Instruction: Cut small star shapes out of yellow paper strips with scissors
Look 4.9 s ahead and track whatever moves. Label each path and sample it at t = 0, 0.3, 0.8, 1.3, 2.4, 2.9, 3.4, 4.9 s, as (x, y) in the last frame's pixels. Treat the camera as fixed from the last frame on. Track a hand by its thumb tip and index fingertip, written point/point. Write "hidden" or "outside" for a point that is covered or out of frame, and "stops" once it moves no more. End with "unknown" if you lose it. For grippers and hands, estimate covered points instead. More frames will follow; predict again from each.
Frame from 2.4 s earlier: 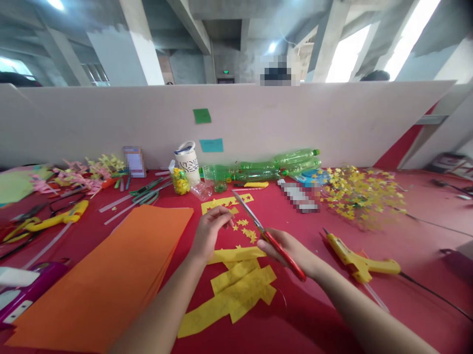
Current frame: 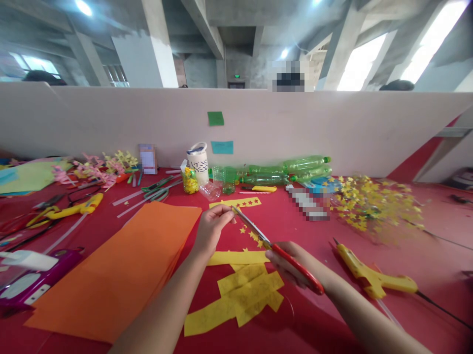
red-handled scissors: (270, 246) (269, 246) (266, 247) (264, 248) (257, 239) (282, 224) stops
yellow paper strip: (239, 258) (239, 258) (239, 258) (239, 258) (239, 258) (239, 258) (239, 258) (258, 250)
left hand: (233, 212)/(234, 215) (231, 212)/(234, 217) (233, 212)/(236, 220) (234, 212)/(235, 222) (229, 209)/(232, 217) (250, 236)/(247, 244) (230, 227)/(236, 228) (264, 235)/(262, 245)
right hand: (262, 255)/(284, 271) (261, 257)/(278, 266) (260, 256)/(272, 272) (258, 255)/(267, 274) (251, 242)/(262, 261) (273, 229)/(282, 243) (274, 230)/(285, 243) (274, 237)/(284, 245)

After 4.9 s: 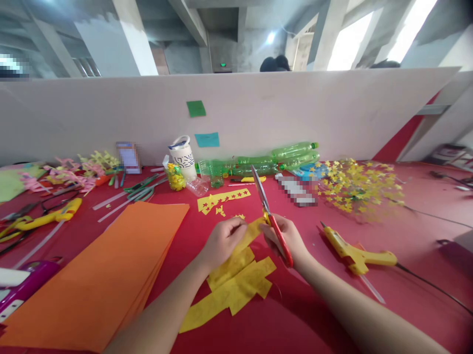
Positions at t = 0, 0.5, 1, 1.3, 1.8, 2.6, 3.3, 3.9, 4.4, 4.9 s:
red-handled scissors: (269, 216) (269, 216) (257, 232) (257, 232) (256, 235) stops
yellow paper strip: (242, 241) (215, 226) (209, 222) (205, 221) (211, 225) (210, 225) (210, 225) (210, 226) (223, 227) (232, 228)
left hand: (249, 226)/(248, 236) (226, 207)/(225, 216) (218, 203)/(217, 211) (214, 199)/(214, 206) (219, 203)/(221, 207) (220, 203)/(220, 213) (219, 204)/(221, 213) (220, 204)/(220, 213) (221, 207)/(215, 220) (223, 207)/(219, 221)
right hand: (260, 227)/(270, 233) (257, 224)/(268, 235) (247, 244)/(268, 251) (248, 243)/(269, 250) (246, 247)/(265, 252) (248, 243)/(263, 257) (248, 242)/(264, 257) (247, 241)/(263, 257) (250, 241)/(259, 260) (247, 238)/(256, 259)

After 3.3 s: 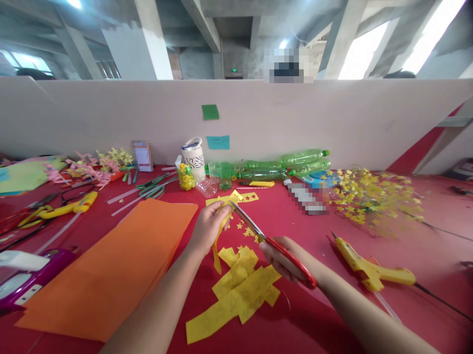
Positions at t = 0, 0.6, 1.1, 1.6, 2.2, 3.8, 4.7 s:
yellow paper strip: (220, 226) (220, 228) (233, 230) (242, 231) (241, 232) (227, 210) (213, 199)
left hand: (230, 206)/(231, 215) (231, 207)/(230, 215) (232, 209)/(225, 222) (234, 209)/(230, 223) (233, 209)/(231, 220) (241, 215)/(242, 238) (227, 205)/(228, 216)
right hand: (258, 246)/(273, 263) (257, 246)/(273, 263) (260, 246)/(268, 266) (257, 242)/(265, 265) (255, 247)/(270, 265) (260, 235)/(266, 262) (257, 246)/(268, 265)

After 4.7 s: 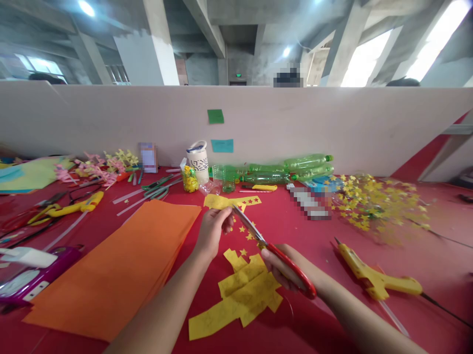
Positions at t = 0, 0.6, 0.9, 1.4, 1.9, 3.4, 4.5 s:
yellow paper strip: (218, 202) (216, 203) (216, 202) (215, 202) (215, 202) (209, 216) (210, 184)

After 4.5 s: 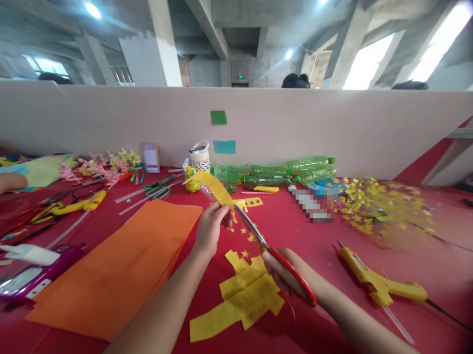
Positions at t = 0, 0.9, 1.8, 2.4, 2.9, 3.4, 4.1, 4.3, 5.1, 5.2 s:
yellow paper strip: (213, 185) (229, 203) (228, 203) (229, 206) (230, 206) (231, 207) (227, 200) (229, 199) (221, 200) (219, 198)
left hand: (229, 206)/(230, 215) (230, 209)/(228, 220) (228, 212)/(227, 220) (229, 213)/(225, 221) (229, 214)/(223, 221) (228, 214)/(223, 221) (228, 209)/(226, 206) (230, 211)/(229, 207) stops

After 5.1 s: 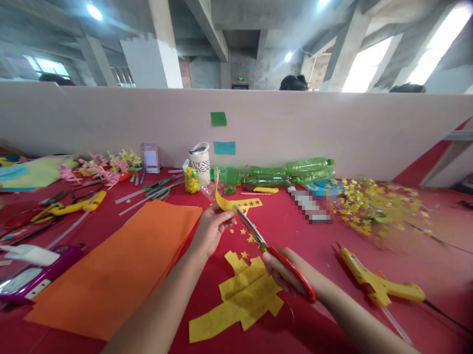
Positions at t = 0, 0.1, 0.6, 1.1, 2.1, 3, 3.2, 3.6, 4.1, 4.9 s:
yellow paper strip: (221, 201) (219, 199) (214, 194) (220, 197) (227, 200) (237, 199) (237, 200) (241, 205) (238, 205) (237, 206)
left hand: (234, 213)/(232, 207) (234, 213)/(232, 207) (234, 212)/(232, 207) (235, 213)/(234, 209) (229, 210)/(231, 200) (230, 208)/(232, 211) (229, 206)/(230, 211) (230, 207)/(231, 216) (230, 209)/(232, 216) (229, 210)/(228, 219)

